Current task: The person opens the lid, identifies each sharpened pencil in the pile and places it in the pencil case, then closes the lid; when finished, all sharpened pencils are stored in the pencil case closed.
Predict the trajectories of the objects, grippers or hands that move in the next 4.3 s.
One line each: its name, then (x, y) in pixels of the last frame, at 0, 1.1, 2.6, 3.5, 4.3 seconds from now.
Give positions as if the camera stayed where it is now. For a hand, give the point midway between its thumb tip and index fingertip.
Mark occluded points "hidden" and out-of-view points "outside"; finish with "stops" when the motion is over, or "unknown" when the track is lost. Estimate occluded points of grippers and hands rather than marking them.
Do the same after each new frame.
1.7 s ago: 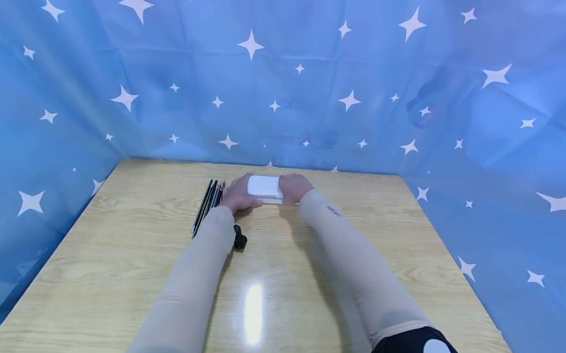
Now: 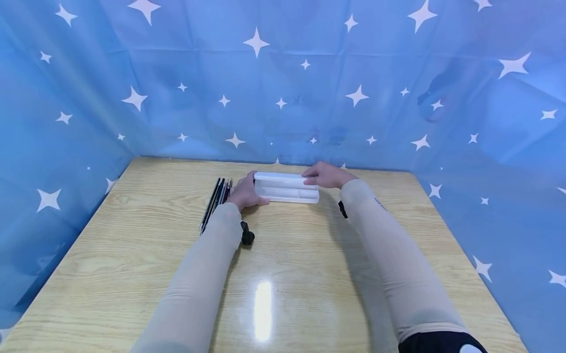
left hand: (269, 185) (270, 186) (270, 186) (262, 182) (239, 186)
right hand: (310, 179) (317, 151) (318, 187) unknown

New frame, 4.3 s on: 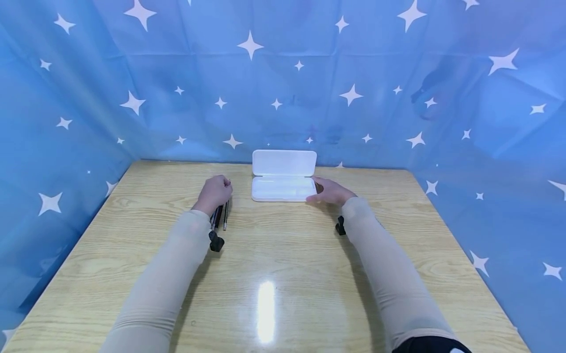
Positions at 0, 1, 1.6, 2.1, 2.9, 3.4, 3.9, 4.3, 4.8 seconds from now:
black pencil with silver end: (227, 209) (239, 207) (235, 207) (235, 204) (234, 194) (238, 182) (241, 174) (244, 168) (249, 161)
left hand: (236, 187) (246, 198) (242, 201) (244, 195) (245, 181) (246, 169) (249, 164) (251, 158) (256, 153)

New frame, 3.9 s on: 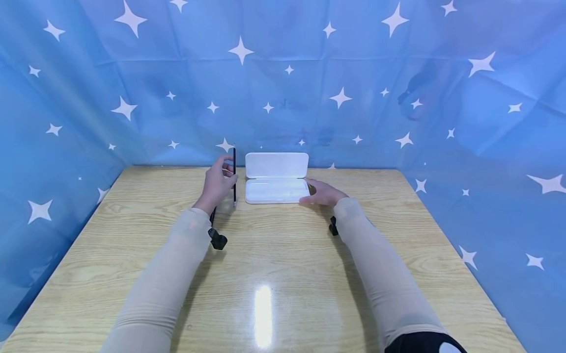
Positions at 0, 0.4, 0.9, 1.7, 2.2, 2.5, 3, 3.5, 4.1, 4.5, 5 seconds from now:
black pencil with silver end: (234, 176) (238, 170) (247, 162) (260, 162) (276, 168) (282, 172) (282, 175) (284, 185) stops
left hand: (242, 166) (243, 161) (249, 156) (261, 160) (279, 170) (284, 179) (283, 185) (272, 182) (236, 175) (231, 178) (234, 180)

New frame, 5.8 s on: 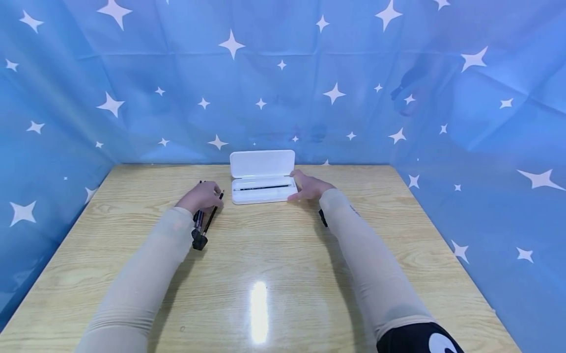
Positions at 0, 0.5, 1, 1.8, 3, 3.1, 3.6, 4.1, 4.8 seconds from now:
white pencil case: (263, 177) (270, 175) (277, 175) stops
black sharpened pencil: (213, 213) (215, 212) (215, 213) (217, 206) (230, 172) (231, 170) (240, 161) (247, 159) (253, 162)
left hand: (228, 198) (227, 199) (228, 200) (230, 193) (238, 159) (238, 156) (246, 150) (254, 148) (261, 152)
right hand: (295, 187) (302, 192) (308, 186) stops

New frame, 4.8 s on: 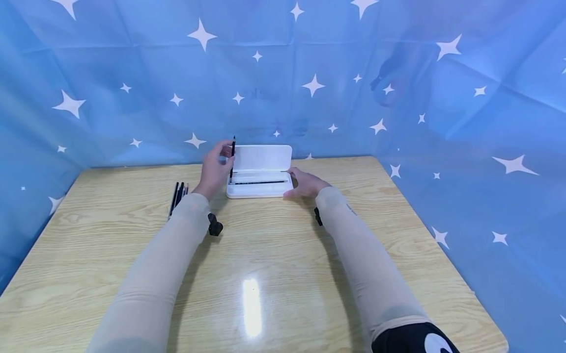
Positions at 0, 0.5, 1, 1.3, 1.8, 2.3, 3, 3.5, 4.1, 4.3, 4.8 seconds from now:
black sharpened pencil: (233, 160) (248, 163) (259, 173) (259, 174) (260, 181) stops
left hand: (240, 149) (257, 159) (266, 174) (265, 177) (254, 174) (217, 169) (196, 173) (199, 177) (208, 184) (209, 191) (204, 205)

